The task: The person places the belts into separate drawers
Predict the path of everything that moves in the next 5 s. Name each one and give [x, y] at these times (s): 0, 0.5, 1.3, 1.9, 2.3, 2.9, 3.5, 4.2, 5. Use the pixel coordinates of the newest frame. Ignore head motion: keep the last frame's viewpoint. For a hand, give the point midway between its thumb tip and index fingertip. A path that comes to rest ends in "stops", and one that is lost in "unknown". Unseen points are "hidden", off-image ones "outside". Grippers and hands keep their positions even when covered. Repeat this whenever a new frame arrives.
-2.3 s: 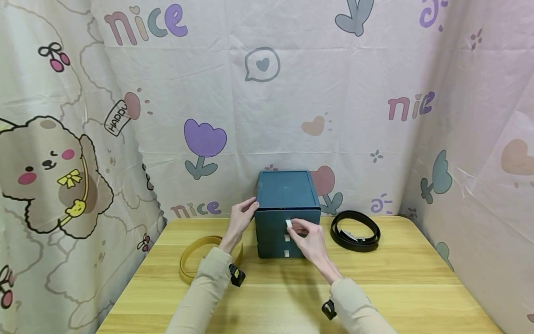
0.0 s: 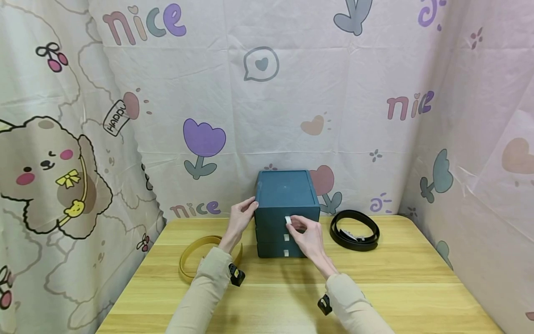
teal drawer with straight white tab: [287, 235] [287, 235] [287, 235] [287, 235] [287, 235] [287, 237] [287, 240] [287, 243] [288, 246]
right hand: [282, 223] [282, 223] [281, 244] [280, 243] [280, 242] [281, 246] [281, 253] [281, 260] [284, 269]

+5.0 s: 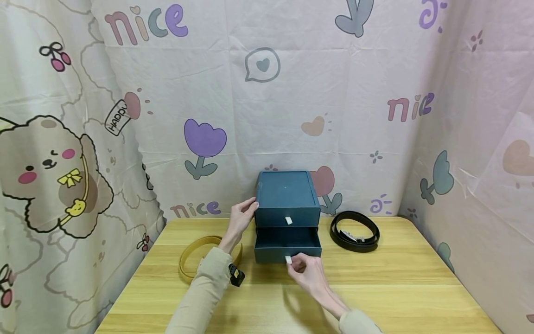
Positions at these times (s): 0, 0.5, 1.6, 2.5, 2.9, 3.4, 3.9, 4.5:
teal drawer with straight white tab: [288, 246] [288, 249] [289, 253] stops
right hand: [284, 269] [286, 275] [285, 285] [286, 293] [286, 293] [317, 278] [349, 241] [350, 242]

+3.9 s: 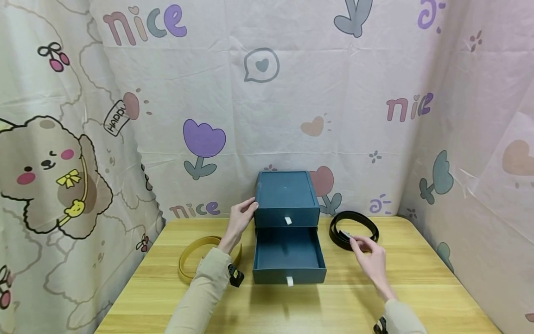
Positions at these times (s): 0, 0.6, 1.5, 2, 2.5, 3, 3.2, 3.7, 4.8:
right hand: [349, 241] [350, 242] [346, 253] [348, 254] [348, 253] [349, 251] [350, 249] [353, 247] [355, 254]

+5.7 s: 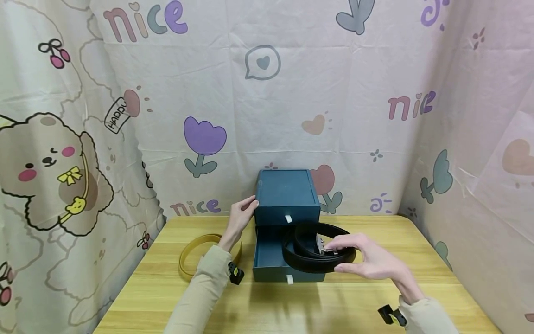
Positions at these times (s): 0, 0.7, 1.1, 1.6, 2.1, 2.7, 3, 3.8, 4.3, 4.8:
coiled black belt: [320, 248] [293, 250] [289, 248] [289, 247] [288, 246] [287, 249] stops
right hand: [325, 264] [295, 262] [289, 259] [290, 257] [289, 255] [287, 259] [289, 261] stops

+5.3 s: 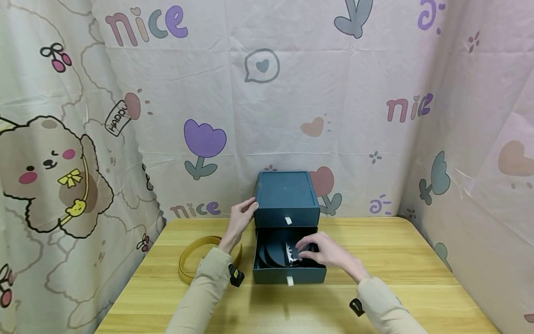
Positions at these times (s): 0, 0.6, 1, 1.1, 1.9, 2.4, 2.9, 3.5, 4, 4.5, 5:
right hand: [292, 255] [294, 251] [295, 266] [294, 269] [286, 289] [285, 291] [286, 289] [284, 286] [284, 283] [284, 278] [283, 271]

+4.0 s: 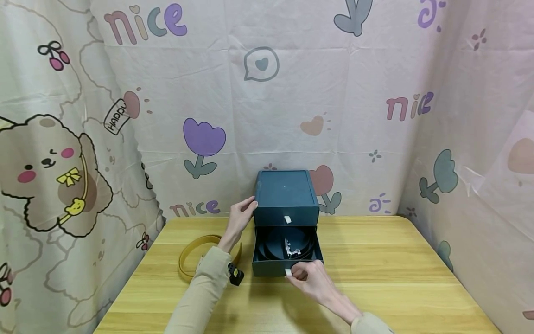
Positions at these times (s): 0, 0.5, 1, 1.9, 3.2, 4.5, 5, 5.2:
teal drawer with straight white tab: [287, 253] [287, 251] [287, 248] [287, 245] [286, 242] [286, 240] stops
right hand: [284, 282] [283, 277] [282, 270] [283, 264] [281, 257] [281, 251] stops

